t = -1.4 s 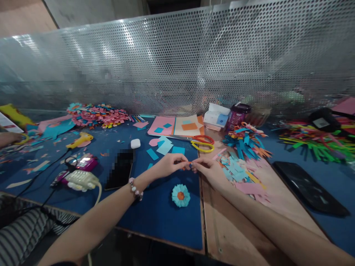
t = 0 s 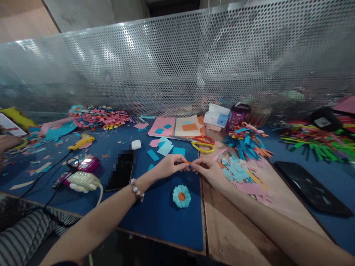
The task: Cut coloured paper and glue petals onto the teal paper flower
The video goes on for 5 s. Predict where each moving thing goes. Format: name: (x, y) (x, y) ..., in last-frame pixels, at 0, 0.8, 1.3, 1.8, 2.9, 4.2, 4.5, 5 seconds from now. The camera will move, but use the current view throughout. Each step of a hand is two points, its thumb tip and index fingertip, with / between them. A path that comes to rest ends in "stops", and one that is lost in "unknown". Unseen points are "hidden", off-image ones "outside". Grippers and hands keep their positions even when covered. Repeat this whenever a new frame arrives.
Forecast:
left hand: (189, 165)/(189, 167) (189, 160)/(190, 164) (191, 160)/(190, 169) (188, 159)/(187, 166) (185, 155)/(186, 161) (187, 163)/(190, 166) (187, 165)/(189, 169) (186, 170)/(188, 173)
right hand: (192, 165)/(191, 166) (195, 163)/(194, 165) (197, 171)/(191, 169) (191, 166)/(190, 168) (191, 163)/(191, 168) (193, 166)/(188, 162) (192, 166)/(189, 165) (192, 169)/(189, 168)

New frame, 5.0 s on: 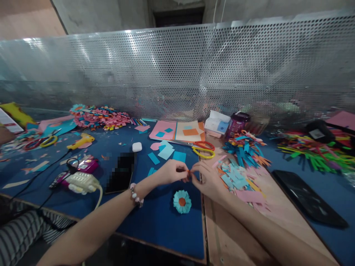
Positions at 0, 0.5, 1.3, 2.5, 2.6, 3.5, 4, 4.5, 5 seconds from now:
small orange paper strip: (189, 174) (190, 171) (189, 168) (189, 171) (189, 170) stops
left hand: (188, 175)/(189, 178) (190, 171)/(191, 174) (191, 170)/(191, 173) (190, 172)/(191, 175) (190, 172)/(191, 175) (190, 168)/(192, 171) (191, 166)/(191, 169) (192, 168)/(193, 171) (192, 169)/(193, 172)
right hand: (194, 174)/(191, 173) (194, 173)/(190, 172) (195, 172)/(191, 170) (194, 169)/(192, 172) (194, 169)/(192, 172) (195, 173)/(189, 169) (195, 174)/(188, 170) (197, 164)/(195, 168) (194, 168)/(193, 171)

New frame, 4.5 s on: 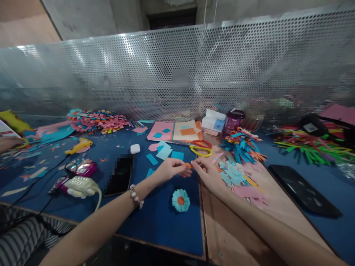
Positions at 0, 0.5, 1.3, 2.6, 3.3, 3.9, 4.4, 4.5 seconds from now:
right hand: (194, 162)/(192, 167) (191, 166)/(191, 169) (191, 168)/(192, 171) (193, 170)/(190, 171) (193, 174)/(188, 172) (191, 173)/(188, 172) stops

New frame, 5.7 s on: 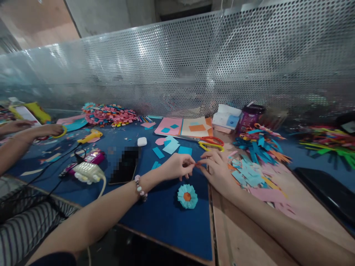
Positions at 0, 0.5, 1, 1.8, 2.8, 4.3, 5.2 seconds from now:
left hand: (196, 167)/(195, 167) (194, 167)/(195, 165) (196, 167)/(195, 165) (197, 163)/(195, 165) (198, 163)/(196, 165) (198, 166)/(194, 167) (195, 160)/(194, 165)

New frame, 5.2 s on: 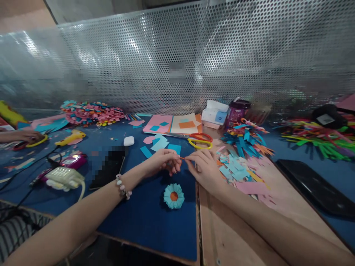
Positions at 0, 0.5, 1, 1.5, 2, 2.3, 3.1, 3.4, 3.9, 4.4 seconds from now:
small orange paper strip: (183, 158) (184, 156) (183, 157) (181, 158) (182, 160) (183, 161) (181, 162) (180, 165) (177, 162) (177, 166)
left hand: (180, 157)/(180, 163) (183, 158)/(184, 158) (184, 158)/(186, 165) (183, 159)/(185, 165) (181, 160)/(184, 165) (182, 162)/(185, 165) (185, 160)/(182, 162) (184, 161)/(182, 164) (180, 167)/(178, 160) (178, 167)/(177, 160)
right hand: (188, 161)/(185, 160) (188, 159)/(187, 161) (187, 162)/(184, 161) (187, 161)/(184, 161) (186, 162)/(184, 161) (185, 162)/(185, 161) (188, 160)/(184, 164) (187, 161)/(184, 164) (190, 164)/(190, 169) (192, 159)/(191, 163)

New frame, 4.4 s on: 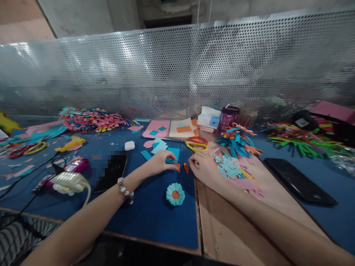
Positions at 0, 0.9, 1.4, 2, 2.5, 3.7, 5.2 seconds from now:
small orange paper strip: (177, 167) (182, 160) (183, 160) (184, 158) (184, 158) (183, 165) (184, 166)
left hand: (179, 168)/(177, 162) (183, 164)/(183, 159) (184, 160)/(185, 159) (183, 157)/(185, 158) (183, 157)/(185, 157) (185, 163)/(186, 166) (186, 164)/(187, 168)
right hand: (191, 160)/(190, 164) (186, 162)/(185, 163) (189, 160)/(187, 160) (190, 165)/(184, 160) (189, 162)/(185, 157) (188, 161)/(188, 164) (189, 160)/(188, 163)

